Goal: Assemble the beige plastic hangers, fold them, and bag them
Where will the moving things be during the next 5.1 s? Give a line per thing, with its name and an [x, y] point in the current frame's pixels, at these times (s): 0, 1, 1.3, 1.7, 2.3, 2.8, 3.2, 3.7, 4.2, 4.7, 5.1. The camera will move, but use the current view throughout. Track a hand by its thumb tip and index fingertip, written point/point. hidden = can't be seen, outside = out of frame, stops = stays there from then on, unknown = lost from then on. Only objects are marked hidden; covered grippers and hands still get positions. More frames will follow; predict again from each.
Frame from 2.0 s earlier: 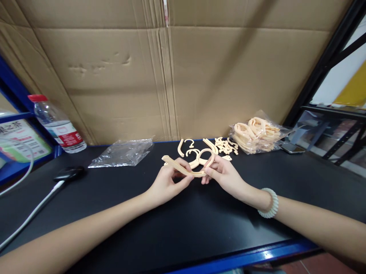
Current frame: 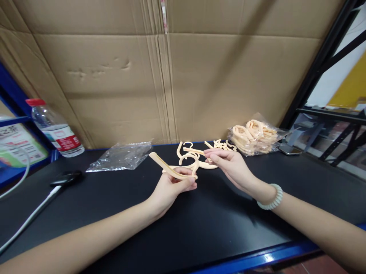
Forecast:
beige plastic hanger: [182, 174] [187, 179] [190, 180] [190, 177] [193, 168] [198, 172] [198, 171] [198, 168] stops
curved beige hanger arm: [196, 151] [207, 158] [206, 161] [206, 161] [210, 168] [213, 173] [212, 174] [210, 169] hidden hidden hidden
left hand: [197, 179]/[193, 176] [200, 186]/[195, 183] [199, 185]/[193, 183] [198, 179]/[190, 177] [176, 163]/[171, 161] [175, 175]/[172, 173] [179, 177]/[182, 178] [181, 179]/[185, 178] stops
right hand: [209, 157]/[206, 156] [199, 177]/[196, 172] [198, 180]/[196, 176] [196, 180]/[200, 177] [222, 166]/[221, 162] [225, 168]/[225, 167] [221, 174]/[219, 168] [220, 165]/[220, 165] [220, 162]/[219, 162] [222, 165]/[219, 162] [222, 166]/[217, 163]

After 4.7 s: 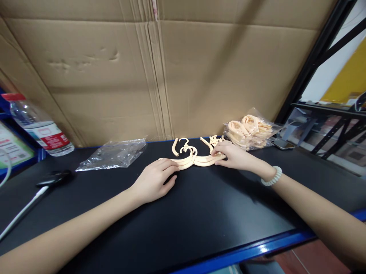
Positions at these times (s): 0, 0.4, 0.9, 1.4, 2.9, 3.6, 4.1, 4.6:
beige plastic hanger: [174, 147] [174, 147] [174, 147] [174, 147] [180, 170] [170, 165] [170, 170] [172, 174]
beige hanger hook: [185, 141] [185, 141] [185, 141] [185, 141] [199, 142] [199, 160] [195, 159] [195, 160]
left hand: [175, 175]/[180, 173] [174, 175]/[181, 174] [174, 175]/[180, 174] [167, 162]/[172, 161] [180, 166]/[186, 171] [181, 173]/[176, 170] [182, 174]/[176, 174] [185, 178]/[178, 178]
right hand: [217, 161]/[214, 158] [217, 162]/[212, 159] [217, 161]/[213, 158] [214, 154]/[212, 157] [204, 149]/[199, 143] [192, 168]/[194, 164] [192, 169]/[189, 171] [188, 170]/[192, 171]

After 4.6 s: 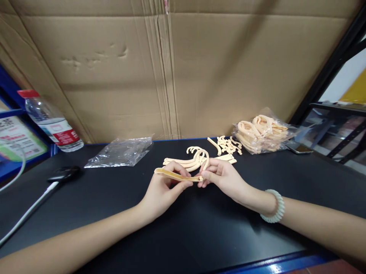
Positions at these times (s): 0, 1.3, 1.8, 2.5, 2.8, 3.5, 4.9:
beige plastic hanger: [180, 177] [179, 172] [177, 173] [178, 173] [188, 176] [194, 182] [201, 160]
curved beige hanger arm: [216, 145] [215, 143] [214, 141] [192, 145] [214, 154] [207, 161] [217, 163]
beige hanger hook: [204, 161] [188, 155] [184, 157] [185, 161] hidden hidden [204, 144]
left hand: [193, 181]/[186, 180] [196, 176]/[191, 172] [195, 175]/[189, 173] [196, 178]/[190, 175] [197, 179]/[191, 176] [198, 187]/[192, 184] [174, 157]/[170, 154]
right hand: [197, 173]/[201, 174] [220, 151]/[216, 156] [225, 131]/[220, 130] [204, 166]/[204, 159] [199, 173]/[196, 167] [196, 182]/[195, 178] [232, 165]/[233, 161]

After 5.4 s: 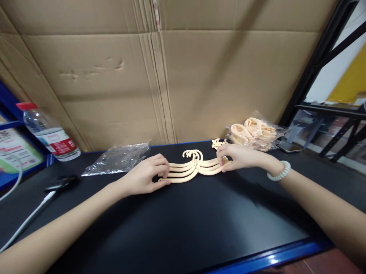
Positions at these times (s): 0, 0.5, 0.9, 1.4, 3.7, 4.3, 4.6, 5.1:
beige plastic hanger: [196, 167] [195, 166] [189, 161] [184, 152] [192, 154] stops
beige plastic hanger: [197, 171] [196, 171] [189, 166] [184, 155] [197, 154] [193, 157] stops
beige plastic hanger: [195, 162] [194, 162] [189, 157] [184, 149] [190, 150] stops
beige hanger extension clip: hidden hidden hidden hidden hidden hidden [228, 146] [232, 135]
left hand: [169, 180]/[163, 182] [193, 203]/[191, 173] [183, 192]/[178, 167] [181, 173]/[174, 156] [178, 175]/[188, 160] [170, 169]/[175, 162] [172, 169]/[177, 166] [172, 169]/[177, 167]
right hand: [223, 170]/[223, 168] [205, 179]/[204, 159] [198, 173]/[196, 158] [193, 160]/[190, 150] [214, 147]/[207, 143] [230, 155]/[226, 153] [229, 149]/[227, 150] [235, 134]/[235, 135]

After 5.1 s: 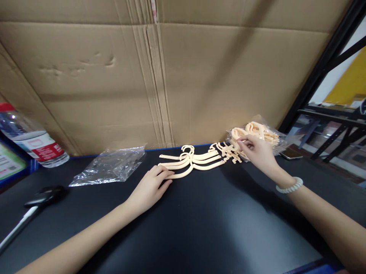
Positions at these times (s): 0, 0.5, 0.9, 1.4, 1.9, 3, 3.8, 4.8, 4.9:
beige plastic hanger: [193, 166] [193, 167] [193, 167] [193, 167] [192, 174] [187, 163] [189, 168] [182, 164] [183, 166]
beige hanger extension clip: [234, 142] [227, 143] [222, 143] [216, 158] [214, 170] [228, 155] [229, 154] [230, 165] [229, 172]
left hand: [171, 179]/[176, 176] [171, 179]/[175, 180] [167, 177]/[169, 178] [168, 176]/[174, 176] [166, 176]/[169, 176] [162, 173]/[164, 172] [163, 174]/[165, 172] [168, 176]/[168, 175] [168, 177]/[167, 179]
right hand: [238, 142]/[237, 143] [235, 140]/[233, 143] [230, 149]/[229, 146] [229, 155]/[225, 149] [221, 165]/[220, 166] [222, 158]/[224, 161] [221, 164]/[225, 163] [233, 147]/[232, 152] [241, 140]/[242, 149]

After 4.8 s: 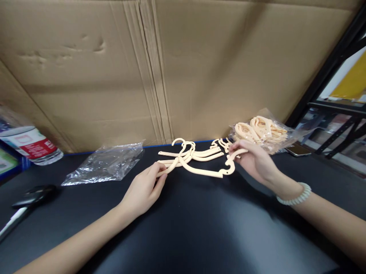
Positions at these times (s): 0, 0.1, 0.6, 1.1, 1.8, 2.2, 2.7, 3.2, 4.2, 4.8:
beige plastic hanger: [182, 161] [183, 163] [190, 180] [188, 183] [185, 186] stops
beige hanger extension clip: [232, 161] [232, 170] hidden hidden [242, 177] stops
beige hanger extension clip: hidden hidden hidden hidden hidden hidden hidden [230, 147] [232, 140] [226, 138]
left hand: [166, 174]/[167, 174] [167, 176]/[166, 177] [173, 194]/[170, 198] [167, 188]/[165, 193] [156, 165]/[159, 164] [160, 167]/[162, 164] [160, 168]/[163, 165] [159, 170]/[164, 165] [158, 164]/[157, 165] [156, 162]/[150, 164]
right hand: [238, 143]/[237, 148] [248, 135]/[248, 145] [223, 194]/[222, 187] [220, 181]/[221, 182] [232, 151]/[230, 154] [237, 150]/[232, 153] [239, 148]/[236, 148] [237, 148]/[230, 150] [246, 136]/[242, 133] [237, 144]/[238, 144]

